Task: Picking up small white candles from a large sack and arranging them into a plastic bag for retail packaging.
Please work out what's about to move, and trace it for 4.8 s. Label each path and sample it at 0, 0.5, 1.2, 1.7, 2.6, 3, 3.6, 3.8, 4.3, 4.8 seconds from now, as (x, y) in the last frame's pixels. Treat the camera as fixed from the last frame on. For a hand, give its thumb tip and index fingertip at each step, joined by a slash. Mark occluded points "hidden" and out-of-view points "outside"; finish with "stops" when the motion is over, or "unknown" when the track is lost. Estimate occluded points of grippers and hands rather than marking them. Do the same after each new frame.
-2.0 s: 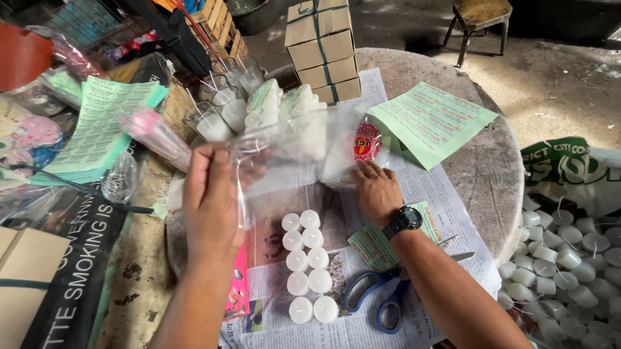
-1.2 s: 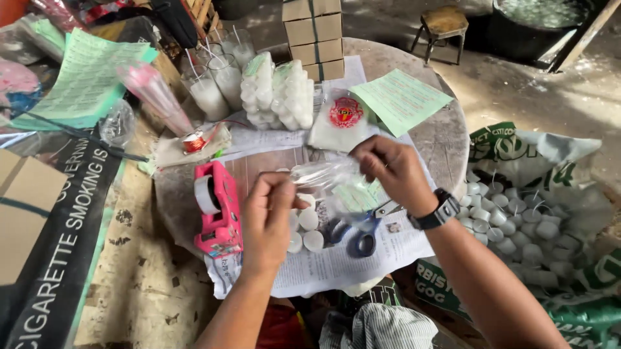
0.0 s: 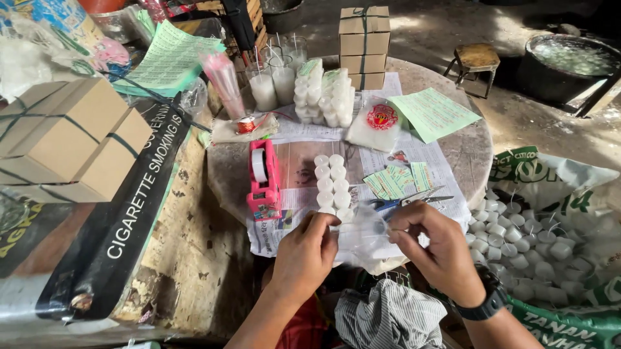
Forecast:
clear plastic bag: (364, 238) (346, 207) (362, 233) (384, 226) (399, 148) (373, 171) (379, 165) (375, 167) (384, 163) (383, 168)
blue-handled scissors: (403, 204) (403, 204) (403, 204) (403, 204) (403, 204) (403, 204) (423, 176) (433, 175) stops
small green paper labels: (390, 182) (390, 182) (390, 182) (390, 182) (390, 182) (390, 182) (377, 171) (391, 172) (376, 182) (389, 172)
left hand: (331, 235)/(334, 225) (311, 230)/(305, 219) (289, 257)/(293, 259) (375, 258)/(360, 248) (373, 214)/(363, 199) (329, 217)/(315, 205) (332, 227)/(319, 215) (333, 227)/(322, 217) (333, 231)/(322, 220) (332, 239)/(324, 230)
right hand: (391, 232)/(396, 234) (400, 253)/(378, 267) (477, 199)/(465, 208) (416, 262)/(419, 264) (389, 186)/(391, 184) (371, 186)/(372, 184) (385, 169)/(385, 168) (362, 189)/(360, 183) (387, 176)/(388, 170) (367, 194)/(360, 186)

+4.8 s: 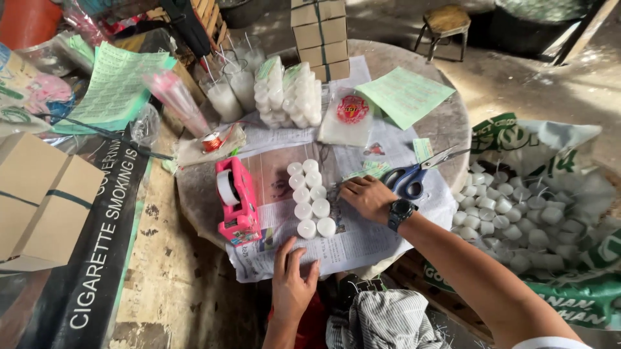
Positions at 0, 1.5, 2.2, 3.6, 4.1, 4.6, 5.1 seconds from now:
clear plastic bag: (361, 170) (358, 164) (357, 156) (364, 173) (356, 183) (351, 182) (353, 189)
small white candle: (310, 167) (310, 167) (307, 157) (352, 216) (347, 214) (347, 214) (367, 219)
small white candle: (326, 227) (326, 227) (326, 227) hidden (325, 225) (324, 225) (347, 209)
left hand: (317, 262)/(306, 253) (298, 176)/(301, 162) (305, 167)/(306, 150) (355, 227)/(347, 202) (334, 223)/(323, 212) (328, 237)/(312, 215) (360, 228)/(359, 211)
right hand: (348, 200)/(340, 193) (349, 188)/(353, 187) (348, 192)/(352, 193) (361, 210)/(355, 205) (361, 207)/(353, 201) (363, 208)/(358, 198) (373, 208)/(366, 205)

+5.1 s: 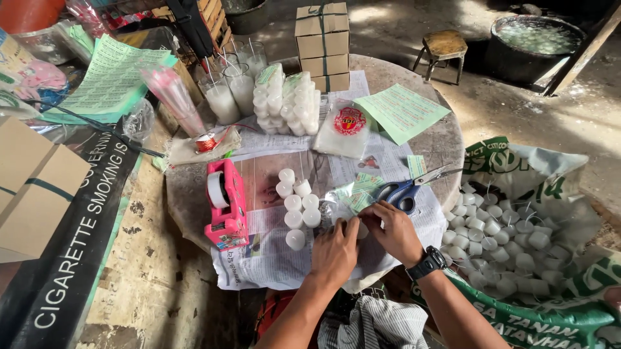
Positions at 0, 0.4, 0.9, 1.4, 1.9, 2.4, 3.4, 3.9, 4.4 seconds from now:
clear plastic bag: (349, 199) (352, 200) (351, 200) (350, 200) (350, 214) (349, 210) (344, 216) (348, 214) (342, 213)
small white candle: (295, 238) (295, 238) (309, 233) (327, 234) (344, 236) (343, 230) (353, 247) (340, 237) (339, 234)
left hand: (354, 238)/(354, 221) (352, 237)/(347, 228) (308, 237)/(305, 221) (331, 225)/(328, 214) (344, 249)/(330, 243) (339, 239)/(332, 238) (357, 261)/(347, 239) (334, 240)/(325, 233) (327, 241)/(325, 240)
right hand: (368, 219)/(361, 216) (369, 228)/(366, 222) (358, 238)/(360, 212) (361, 235)/(364, 210) (364, 241)/(366, 215) (356, 242)/(366, 212) (357, 227)/(353, 221) (360, 236)/(363, 215) (347, 251)/(356, 215)

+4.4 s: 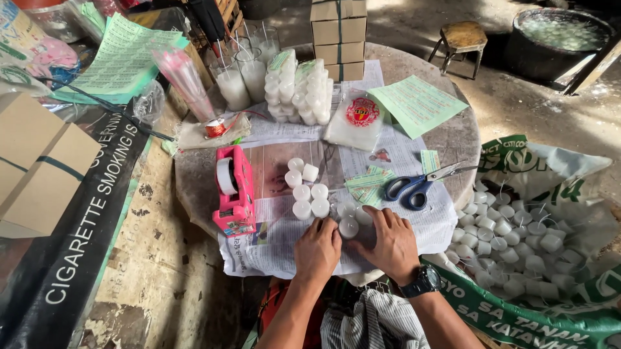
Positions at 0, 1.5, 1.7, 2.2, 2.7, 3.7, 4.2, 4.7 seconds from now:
small white candle: (363, 216) (367, 213) (370, 207) (365, 204) (355, 208) (351, 196) stops
small white candle: (345, 208) (345, 200) (356, 195) (348, 196) (338, 201) (334, 194) stops
small white candle: (348, 227) (347, 215) (350, 208) (346, 212) (338, 218) (336, 210) stops
small white candle: (320, 207) (365, 229) (364, 224) (363, 221) (357, 225) (356, 212) stops
small white candle: (302, 209) (302, 209) (302, 209) (302, 209) (302, 209) (302, 209) (302, 209) (310, 220)
left hand: (336, 232)/(334, 231) (363, 239)/(359, 221) (360, 233)/(350, 226) (336, 230)/(333, 231) (331, 237)/(329, 240) (338, 227)/(328, 227) (336, 233)/(321, 223) (320, 227)/(302, 210)
right hand: (355, 244)/(366, 208) (380, 236)/(375, 211) (378, 239)/(373, 213) (368, 235)/(372, 209) (360, 236)/(367, 210) (360, 228)/(371, 224) (356, 229)/(367, 228) (362, 223)/(361, 206)

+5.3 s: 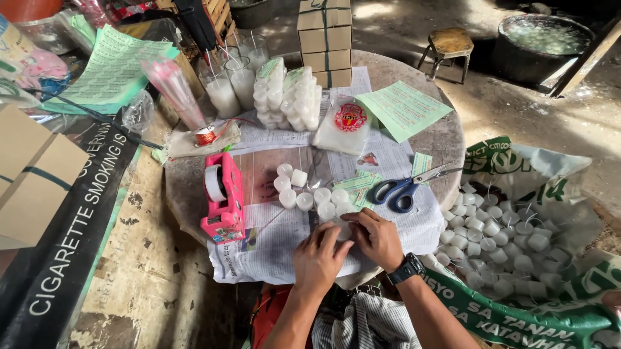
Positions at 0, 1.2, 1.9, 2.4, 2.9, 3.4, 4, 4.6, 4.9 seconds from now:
small white candle: (340, 231) (330, 227) hidden hidden (327, 226) (325, 223) (325, 220) stops
small white candle: (287, 198) (287, 198) (326, 233) (344, 229) (347, 231) (345, 227) stops
small white candle: (305, 201) (305, 201) (305, 201) (305, 201) (305, 201) (305, 201) (305, 201) (335, 246) (326, 239)
left hand: (349, 241)/(337, 231) (309, 235)/(303, 225) (329, 241)/(314, 224) (341, 239)/(343, 235) (325, 238)/(313, 231) (328, 235)/(314, 238) (303, 210)/(296, 199) (346, 255)/(326, 242) (330, 241)/(317, 237)
right hand: (356, 226)/(344, 218) (343, 239)/(349, 224) (354, 231)/(354, 216) (362, 234)/(351, 215) (342, 246)/(352, 214) (350, 238)/(359, 233) (352, 240)/(349, 217) (349, 235)/(348, 216) (347, 239)/(345, 214)

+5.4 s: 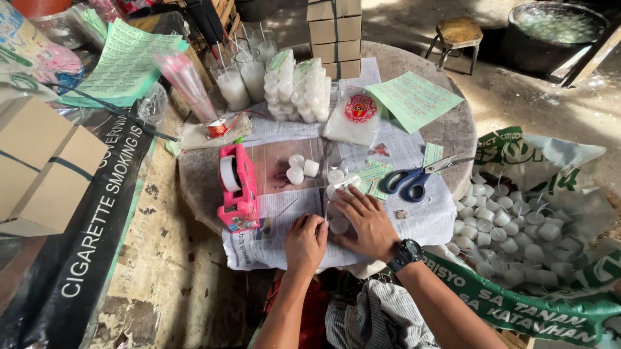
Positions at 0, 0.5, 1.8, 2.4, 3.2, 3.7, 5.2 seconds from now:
clear plastic bag: (342, 196) (342, 191) (343, 182) (342, 186) (342, 188) (342, 185) (340, 181)
small white candle: (352, 180) (352, 181) (352, 178) (350, 181) (351, 176) (350, 168) (347, 160)
small white candle: (336, 176) (337, 169) (337, 161) (336, 163) (336, 164) (335, 161) (331, 160)
small white candle: (333, 191) (334, 182) (335, 174) (334, 177) (333, 178) (333, 174) (329, 174)
small white candle: hidden hidden hidden (351, 195) (350, 190) (350, 181) (347, 173)
small white candle: hidden hidden hidden hidden (354, 205) (351, 196) (347, 188)
small white candle: (339, 224) hidden (340, 205) (337, 208) (336, 209) (335, 206) (334, 204)
small white candle: (310, 168) (310, 168) (316, 196) (350, 234) (353, 224) (354, 214) (354, 204)
left hand: (326, 221)/(322, 227) (327, 226)/(323, 233) (327, 205)/(315, 183) (355, 247)/(348, 231) (353, 233)/(349, 219) (346, 230)/(329, 213) (323, 211)/(314, 207)
right hand: (330, 242)/(334, 203) (337, 224)/(336, 203) (345, 222)/(343, 189) (362, 221)/(361, 214) (366, 221)/(359, 218) (364, 221)/(362, 212) (357, 222)/(357, 198)

